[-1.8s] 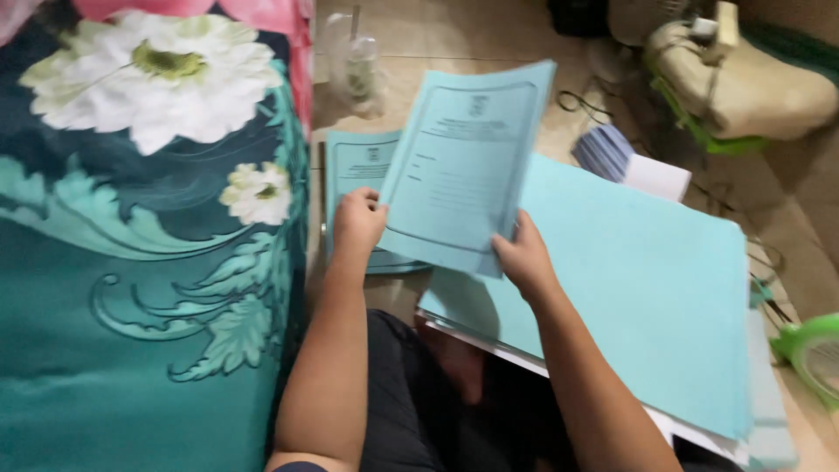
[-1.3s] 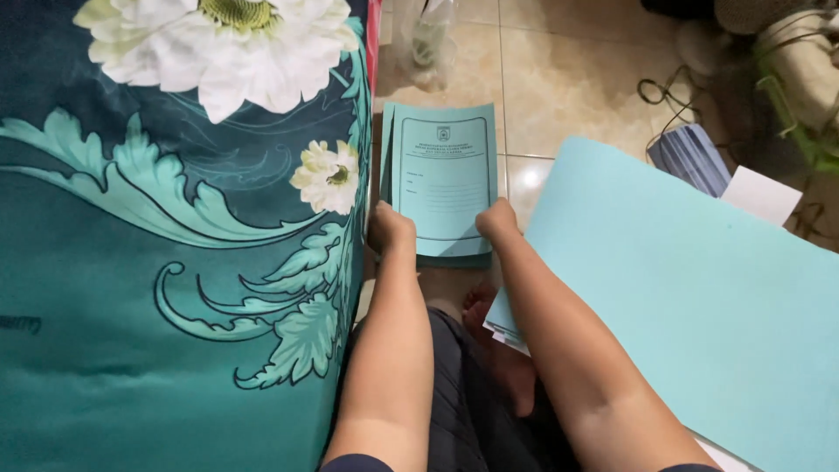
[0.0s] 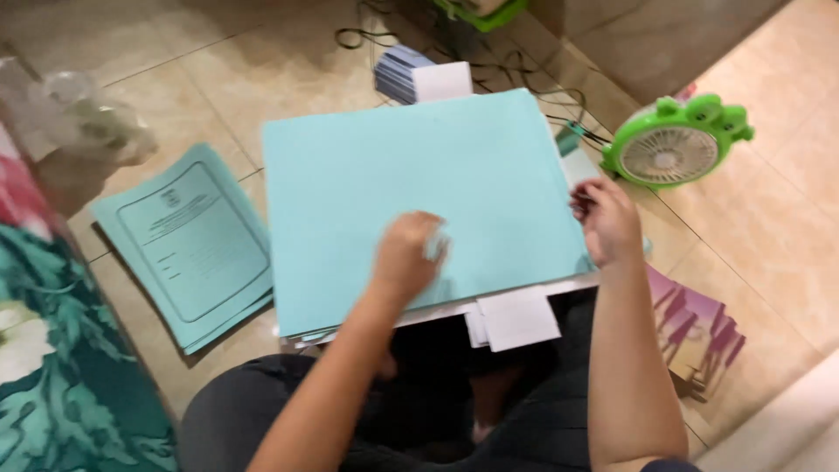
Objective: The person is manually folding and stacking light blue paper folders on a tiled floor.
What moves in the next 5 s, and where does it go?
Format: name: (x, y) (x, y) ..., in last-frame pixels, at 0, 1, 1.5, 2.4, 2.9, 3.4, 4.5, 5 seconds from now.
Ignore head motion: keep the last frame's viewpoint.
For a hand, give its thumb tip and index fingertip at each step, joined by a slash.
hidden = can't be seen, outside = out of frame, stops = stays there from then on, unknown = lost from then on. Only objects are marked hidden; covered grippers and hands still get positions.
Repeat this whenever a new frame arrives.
light blue paper folder: (419, 203) (439, 213) (422, 220) (379, 219) (375, 216) (376, 211) (396, 209) (396, 202)
left hand: (440, 246)/(442, 227) (547, 300)/(533, 266) (542, 244)/(545, 231) (498, 206)/(488, 169) (488, 201)/(486, 170) (515, 247)/(506, 211) (517, 189)/(501, 174) (338, 196)/(337, 181)
right hand: (590, 186)/(585, 183) (566, 253)/(579, 242) (553, 257)/(546, 226) (497, 177)/(492, 147) (501, 212)/(496, 182) (520, 263)/(523, 277) (535, 255)/(528, 223) (551, 232)/(539, 222)

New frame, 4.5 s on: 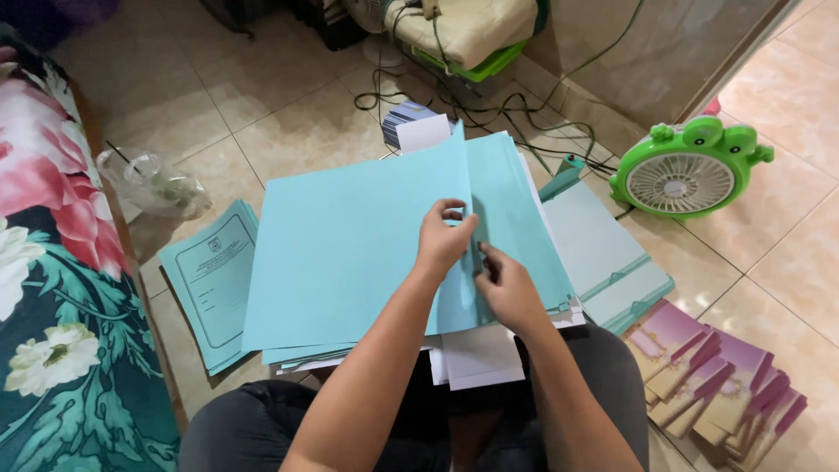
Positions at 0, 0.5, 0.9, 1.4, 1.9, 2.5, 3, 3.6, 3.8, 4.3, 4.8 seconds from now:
light blue paper folder: (364, 246) (382, 239) (378, 265) (381, 264) (379, 263) (389, 268) (401, 263) (394, 260) (405, 267) (395, 260) (392, 268)
left hand: (473, 219)/(462, 207) (312, 239)/(315, 227) (344, 289)/(336, 259) (364, 285)/(349, 259) (361, 280)/(346, 256) (436, 307)/(433, 278) (346, 213)/(322, 189) (372, 294)/(345, 271) (358, 222)/(343, 204) (398, 295)/(387, 265) (458, 372)/(414, 292)
right hand: (483, 279)/(480, 250) (497, 257)/(489, 248) (440, 311)/(448, 279) (406, 227)/(413, 197) (408, 229)/(413, 201) (452, 329)/(462, 298) (448, 329)/(471, 290) (460, 327)/(473, 295) (465, 336)/(476, 305) (451, 322)/(472, 296) (456, 297)/(462, 269)

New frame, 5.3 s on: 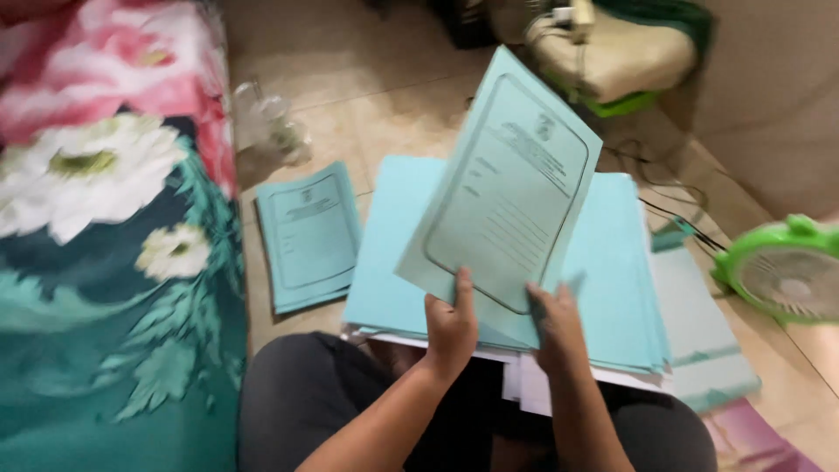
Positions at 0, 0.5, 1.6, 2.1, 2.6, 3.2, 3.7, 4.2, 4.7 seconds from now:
light blue paper folder: (505, 197) (325, 202) (294, 240) (300, 232) stops
light blue paper folder: (590, 269) (590, 269) (590, 269) (590, 269) (590, 269) (590, 269) (590, 269) (443, 238) (440, 236)
left hand: (468, 274)/(474, 289) (285, 262)/(280, 258) (268, 268)/(249, 266) (381, 224)/(380, 202) (543, 325)/(535, 278) (543, 322)/(532, 269) (542, 329)/(536, 276) (558, 316)/(550, 282) (565, 323)/(574, 293)
right hand: (537, 287)/(536, 290) (365, 245)/(370, 225) (346, 259)/(359, 257) (506, 192)/(496, 182) (612, 304)/(630, 295) (607, 315)/(630, 306) (607, 304)/(626, 295) (621, 307)/(619, 303) (619, 318)/(621, 307)

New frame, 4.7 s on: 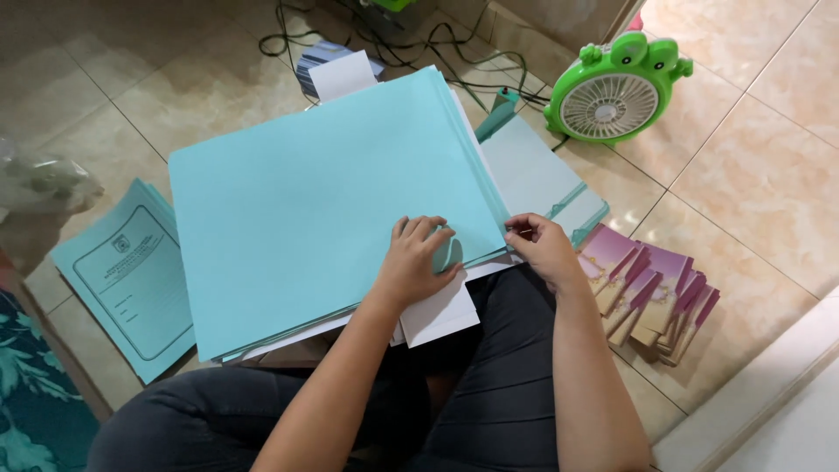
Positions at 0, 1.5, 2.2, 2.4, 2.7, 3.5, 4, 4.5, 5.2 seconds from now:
light blue paper folder: (334, 212) (308, 226) (318, 229) (320, 224) (312, 225) (309, 229) (313, 226) (316, 229) (313, 208)
left hand: (456, 267)/(454, 233) (430, 195)/(425, 166) (416, 187)/(408, 158) (417, 186)/(410, 159) (424, 189)/(415, 160) (430, 194)/(408, 164) (437, 194)/(424, 202) (435, 194)/(415, 177) (255, 190)/(246, 185)
right hand: (507, 238)/(506, 225) (444, 255)/(440, 230) (402, 134)/(402, 103) (426, 176)/(418, 145) (444, 285)/(456, 240) (441, 240)/(460, 228) (458, 228)/(466, 226) (446, 246)/(447, 231) (426, 253)/(419, 246)

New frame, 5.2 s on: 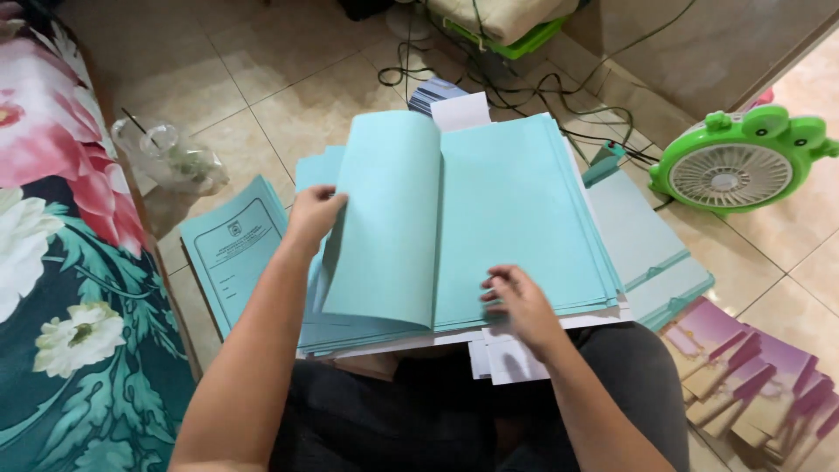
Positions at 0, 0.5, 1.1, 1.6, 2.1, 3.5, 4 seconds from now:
light blue paper folder: (384, 220) (389, 249) (418, 245) (420, 237) (421, 232) (420, 241) (419, 246)
left hand: (346, 196)/(336, 190) (338, 232)/(330, 226) (395, 240)/(384, 211) (405, 241)/(381, 214) (401, 239)/(378, 213) (406, 241)/(384, 214) (439, 286)/(423, 256)
right hand: (498, 278)/(490, 271) (431, 311)/(424, 301) (474, 299)/(476, 276) (435, 203)/(448, 172) (448, 220)/(458, 189) (473, 300)/(492, 267) (486, 269)/(498, 249)

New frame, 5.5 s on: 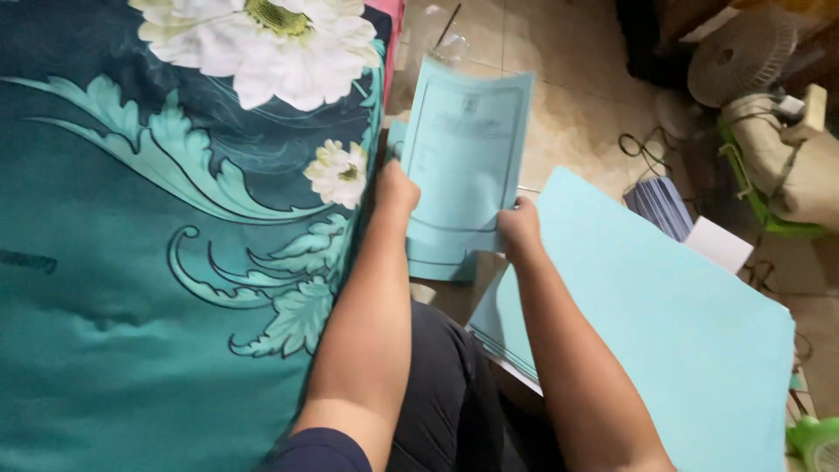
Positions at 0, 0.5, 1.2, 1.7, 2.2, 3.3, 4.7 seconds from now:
light blue paper folder: (465, 164) (439, 188) (460, 202) stops
light blue paper folder: (642, 321) (642, 321) (642, 321) (642, 321) (649, 318) (600, 309) (550, 284)
left hand: (409, 182)/(400, 171) (406, 209)/(396, 210) (492, 196)/(487, 173) (674, 443)/(696, 408) (669, 440)/(696, 416) (676, 390)/(664, 376) (688, 345)/(694, 312)
right hand: (506, 219)/(513, 201) (475, 231)/(497, 229) (624, 248)/(613, 223) (778, 463)/(774, 456) (787, 465)/(771, 458) (720, 460)/(727, 430) (692, 396)/(699, 361)

